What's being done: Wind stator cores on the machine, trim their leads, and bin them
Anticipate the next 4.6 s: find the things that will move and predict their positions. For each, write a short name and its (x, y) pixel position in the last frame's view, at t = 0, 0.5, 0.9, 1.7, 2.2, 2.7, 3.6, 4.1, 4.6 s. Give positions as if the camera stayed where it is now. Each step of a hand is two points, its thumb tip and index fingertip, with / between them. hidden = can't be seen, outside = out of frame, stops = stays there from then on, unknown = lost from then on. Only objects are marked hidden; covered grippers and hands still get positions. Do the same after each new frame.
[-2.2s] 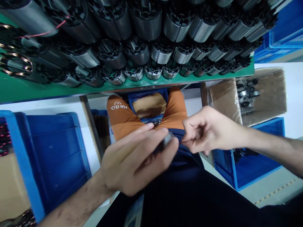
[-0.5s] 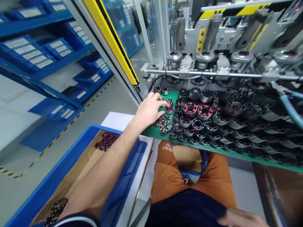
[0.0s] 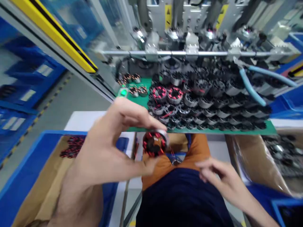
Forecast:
red-wound stator core: (155, 143) (203, 155) (206, 149) (195, 156) (194, 155) (192, 163) (186, 160) (187, 162) (193, 162)
left hand: (154, 144)/(151, 125) (187, 163)/(192, 155) (182, 155)/(185, 156) (186, 150)/(187, 149) (188, 164)/(177, 145) (196, 168)/(195, 157) (193, 159)/(188, 156) (190, 161)/(190, 156) (187, 156)/(186, 155)
right hand: (199, 173)/(194, 170) (205, 160)/(198, 144) (207, 154)/(204, 139) (194, 169)/(193, 150) (194, 166)/(195, 142) (198, 156)/(200, 157) (193, 162)/(194, 157) (190, 160)/(191, 158) (200, 164)/(203, 168)

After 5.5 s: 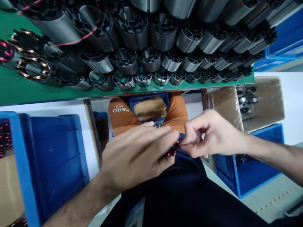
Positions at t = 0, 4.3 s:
right hand: (178, 158)/(188, 153) (181, 157)/(175, 151)

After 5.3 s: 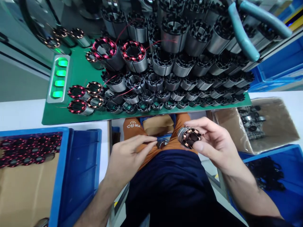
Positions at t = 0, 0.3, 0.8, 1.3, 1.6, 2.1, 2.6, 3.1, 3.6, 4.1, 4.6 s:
copper-wound stator core: (189, 137) (176, 138) (176, 148) (176, 146) (169, 152) (160, 148) (158, 146) (166, 151) (170, 157) (177, 167) hidden
left hand: (154, 141)/(157, 142) (164, 141)/(166, 145) (170, 150)/(171, 150) (168, 155)/(154, 133) (175, 158)/(167, 134) (172, 146)/(164, 140) (170, 146)/(164, 136) (173, 146)/(171, 141) (168, 142)/(176, 159) (184, 171)/(186, 161) unknown
right hand: (188, 145)/(184, 126) (175, 150)/(174, 126) (175, 159)/(172, 128) (178, 158)/(177, 125) (169, 161)/(166, 135) (172, 158)/(175, 146) (174, 148)/(176, 140) (171, 148)/(171, 142) (183, 160)/(184, 163) (190, 171)/(194, 171) (183, 164)/(193, 164)

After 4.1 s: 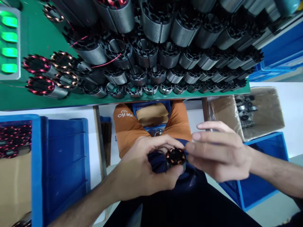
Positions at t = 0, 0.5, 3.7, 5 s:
copper-wound stator core: (176, 158) hidden (16, 90) (16, 90)
copper-wound stator core: (55, 16) (55, 16) outside (187, 122)
right hand: (188, 161)/(194, 161) (181, 154)/(191, 154) unknown

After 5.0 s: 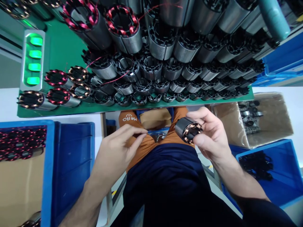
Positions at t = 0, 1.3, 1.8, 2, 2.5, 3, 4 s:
copper-wound stator core: (188, 130) (177, 140) (167, 146) (164, 148) (154, 143) (150, 145) (171, 146)
left hand: (147, 134)/(149, 134) (148, 131)/(148, 123) (172, 153)/(171, 126) (171, 149)/(169, 135) (162, 139)/(154, 132) (170, 140)/(154, 138) (175, 151)/(166, 138)
right hand: (190, 138)/(188, 114) (175, 151)/(179, 118) (166, 155)/(163, 128) (170, 142)/(172, 139) (164, 147)/(165, 145) (154, 151)/(157, 133) (179, 145)/(184, 148)

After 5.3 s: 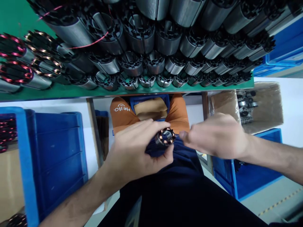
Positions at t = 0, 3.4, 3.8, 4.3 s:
copper-wound stator core: (165, 137) (114, 138) (132, 139) (132, 140)
light-blue-handled wire cutters: hidden (214, 148) (167, 142) (163, 140)
left hand: (167, 142)/(171, 131) (127, 133)/(117, 139) (146, 135)/(137, 139) (146, 136)/(136, 140)
right hand: (176, 148)/(189, 150) (188, 154)/(180, 146) (170, 150)/(148, 130) (167, 146)/(145, 130)

